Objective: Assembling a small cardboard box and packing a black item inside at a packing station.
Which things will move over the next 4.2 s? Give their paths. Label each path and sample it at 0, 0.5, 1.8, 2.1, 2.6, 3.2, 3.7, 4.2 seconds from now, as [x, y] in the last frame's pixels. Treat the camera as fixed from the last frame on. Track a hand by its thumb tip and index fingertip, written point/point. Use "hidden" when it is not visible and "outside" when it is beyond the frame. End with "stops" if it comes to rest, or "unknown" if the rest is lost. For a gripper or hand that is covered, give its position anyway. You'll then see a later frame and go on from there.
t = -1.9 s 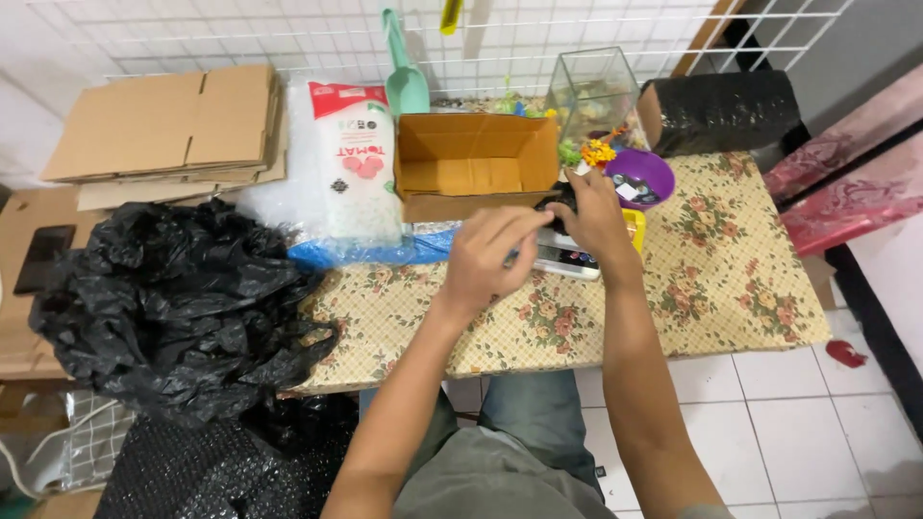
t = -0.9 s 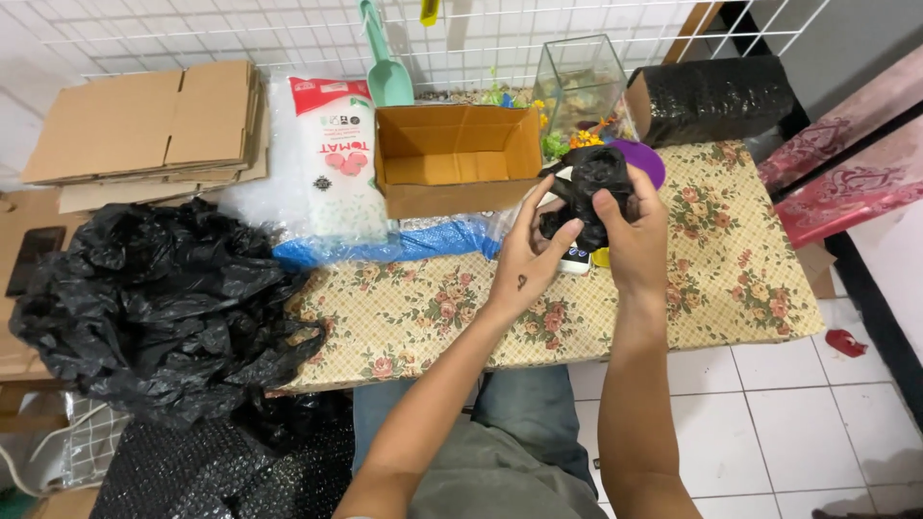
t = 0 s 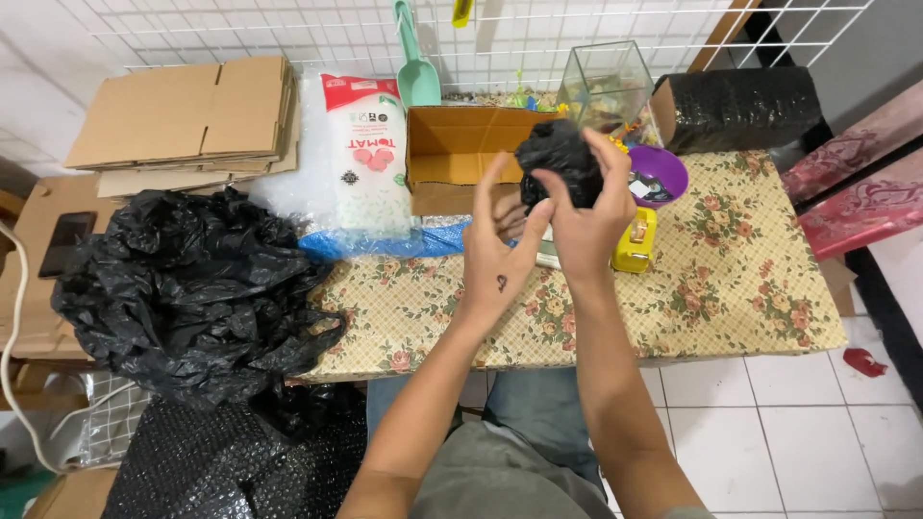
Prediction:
small brown cardboard box: [473, 157] [473, 157] [482, 201] [484, 200] [483, 197] [483, 198] [490, 196] [487, 155]
black plastic-wrapped bundle: [558, 163] [499, 132] [470, 197] [473, 195] [471, 194] [467, 199] [502, 191] [484, 179]
left hand: [547, 208]/[503, 156] [500, 138]/[472, 101] [466, 203]/[451, 210] [463, 194]/[456, 206] [459, 180]/[452, 172] [472, 211]/[456, 203] [510, 197]/[500, 179] [625, 259]/[633, 254]
right hand: [532, 164]/[588, 129] [498, 181]/[567, 91] [488, 199]/[493, 202] [490, 195]/[494, 200] [476, 202]/[476, 183] [478, 189]/[482, 191] [593, 178]/[589, 171] [630, 193]/[638, 181]

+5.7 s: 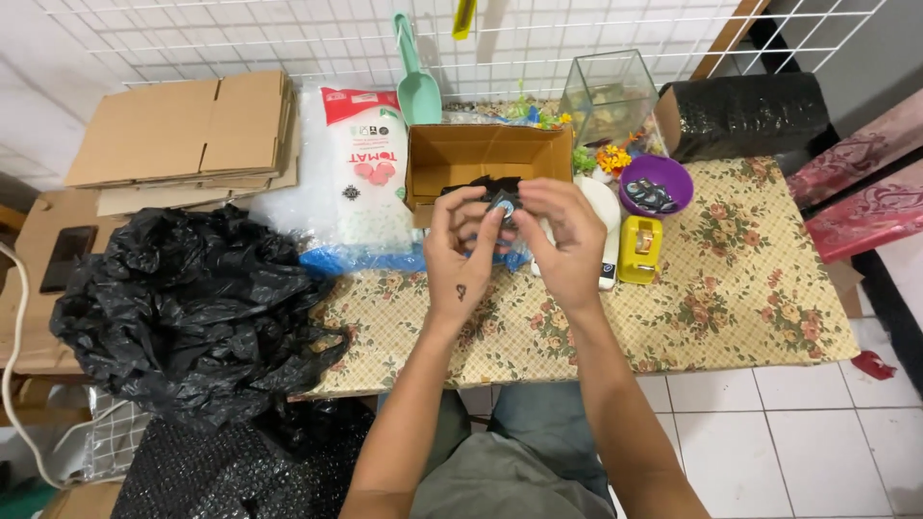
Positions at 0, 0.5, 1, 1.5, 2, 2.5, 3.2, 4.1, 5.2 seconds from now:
small brown cardboard box: [487, 167] [487, 167] [489, 195] [492, 201] [489, 201] [494, 209] [494, 205] [488, 186] [491, 168]
black plastic-wrapped bundle: [483, 190] [483, 190] [483, 190] [483, 190] [483, 190] [485, 212] [481, 200] [491, 202] [488, 188]
small round dark sticker: [505, 209] [510, 203] [503, 216] [497, 223] [489, 219] [489, 223] [487, 215] [478, 213] [483, 198]
left hand: [497, 212]/[485, 191] [479, 213]/[487, 197] [480, 231]/[484, 220] [489, 217]/[492, 189] [480, 216]/[484, 196] [483, 224]/[486, 208] [471, 213]/[471, 205] [454, 198]/[463, 184] [411, 161]/[445, 143]
right hand: [516, 208]/[521, 188] [526, 201]/[522, 165] [516, 205]/[504, 206] [504, 212]/[497, 187] [498, 215]/[495, 182] [499, 219]/[491, 204] [500, 209]/[491, 207] [543, 173]/[543, 152] [581, 171]/[586, 127]

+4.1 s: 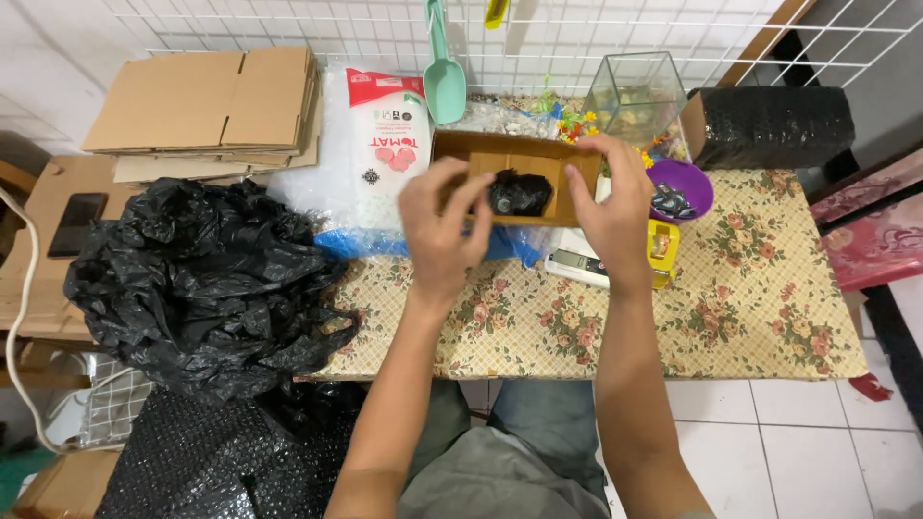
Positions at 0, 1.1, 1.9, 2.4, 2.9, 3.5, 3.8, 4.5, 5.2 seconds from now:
black plastic-wrapped bundle: [518, 193] [512, 180] [508, 184] [510, 172] [506, 167] hidden hidden hidden hidden
left hand: [480, 187]/[491, 173] [439, 147]/[472, 131] [438, 165]/[456, 122] [453, 172]/[465, 139] [436, 166]/[422, 125] [441, 159]/[454, 151] [436, 162]/[435, 131] [431, 156]/[424, 121] [439, 153]/[420, 116]
right hand: [571, 168]/[574, 147] [608, 169]/[615, 124] [621, 185]/[561, 143] [621, 189]/[561, 140] [554, 166]/[588, 126] [554, 167]/[566, 156] [561, 168]/[596, 138] [558, 160]/[574, 135] [573, 156]/[598, 123]

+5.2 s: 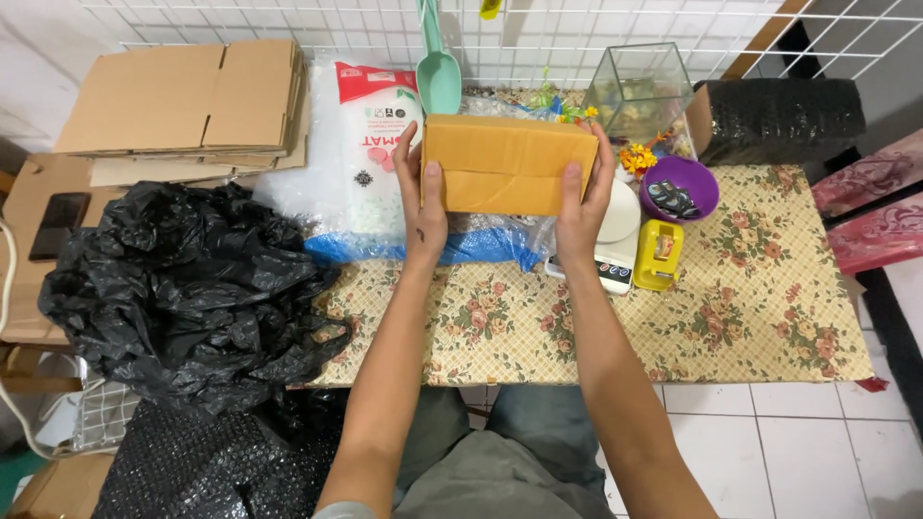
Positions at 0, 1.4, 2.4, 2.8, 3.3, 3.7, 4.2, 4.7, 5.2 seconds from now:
small brown cardboard box: [508, 166] [497, 102] stops
left hand: [432, 159]/[411, 119] [467, 134]/[449, 90] [676, 247]/[680, 235] [685, 254]/[677, 240] [693, 261]/[700, 251] [681, 268]/[690, 264] [679, 257]/[696, 251] [679, 258]/[686, 254] [676, 257]/[686, 253]
right hand: [574, 160]/[600, 124] [557, 129]/[572, 100] [668, 263]/[667, 272] [674, 264]/[675, 267] [680, 274]/[671, 284] [667, 284]/[660, 296] [678, 287]/[674, 303] [671, 292]/[666, 302] [655, 288]/[654, 296]

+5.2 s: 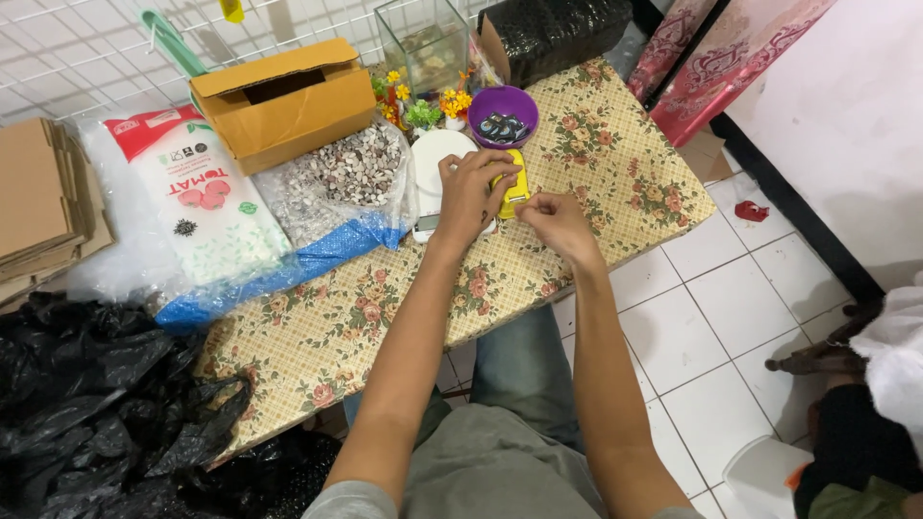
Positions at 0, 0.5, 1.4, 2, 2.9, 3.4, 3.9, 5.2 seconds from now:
small brown cardboard box: [284, 105] [284, 105] [284, 105] [284, 105] [284, 105] [292, 96] [320, 152] [333, 163]
piece of clear tape: [516, 203] [523, 209] [289, 170] [297, 166] [330, 155] hidden hidden hidden
left hand: [514, 178]/[521, 171] [511, 173]/[514, 146] [282, 169]/[267, 141] [290, 169]/[249, 141] [318, 175]/[303, 139] [226, 108]/[188, 79] [235, 165]/[225, 164] [318, 143]/[315, 133]
right hand: [512, 213]/[515, 221] [524, 217]/[521, 221] [306, 186]/[289, 174] [315, 173]/[309, 162] [339, 148]/[334, 156] [358, 106]/[385, 72] [374, 148]/[407, 104] [336, 147]/[334, 148]

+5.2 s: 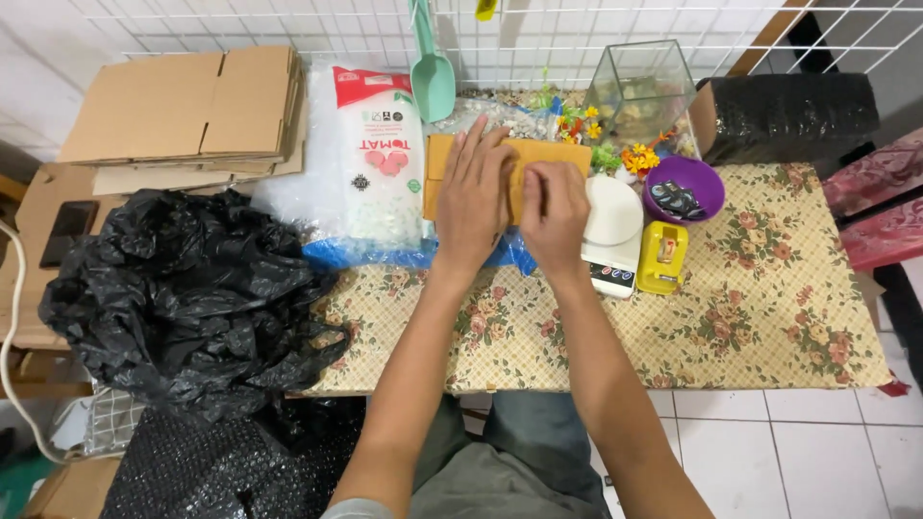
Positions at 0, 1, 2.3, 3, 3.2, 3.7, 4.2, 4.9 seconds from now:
left hand: [514, 163]/[514, 153] [498, 171]/[507, 166] [496, 172]/[513, 150] [493, 173]/[506, 167] [483, 174]/[502, 168] [501, 184]/[504, 175] [492, 184]/[504, 173] [498, 177]/[498, 159]
right hand: [525, 171]/[521, 171] [522, 167]/[517, 161] [535, 164]/[532, 168] [509, 183]/[517, 182] [508, 183]/[517, 186] [509, 183]/[515, 178] [516, 191]/[510, 184] [509, 189]/[503, 159]

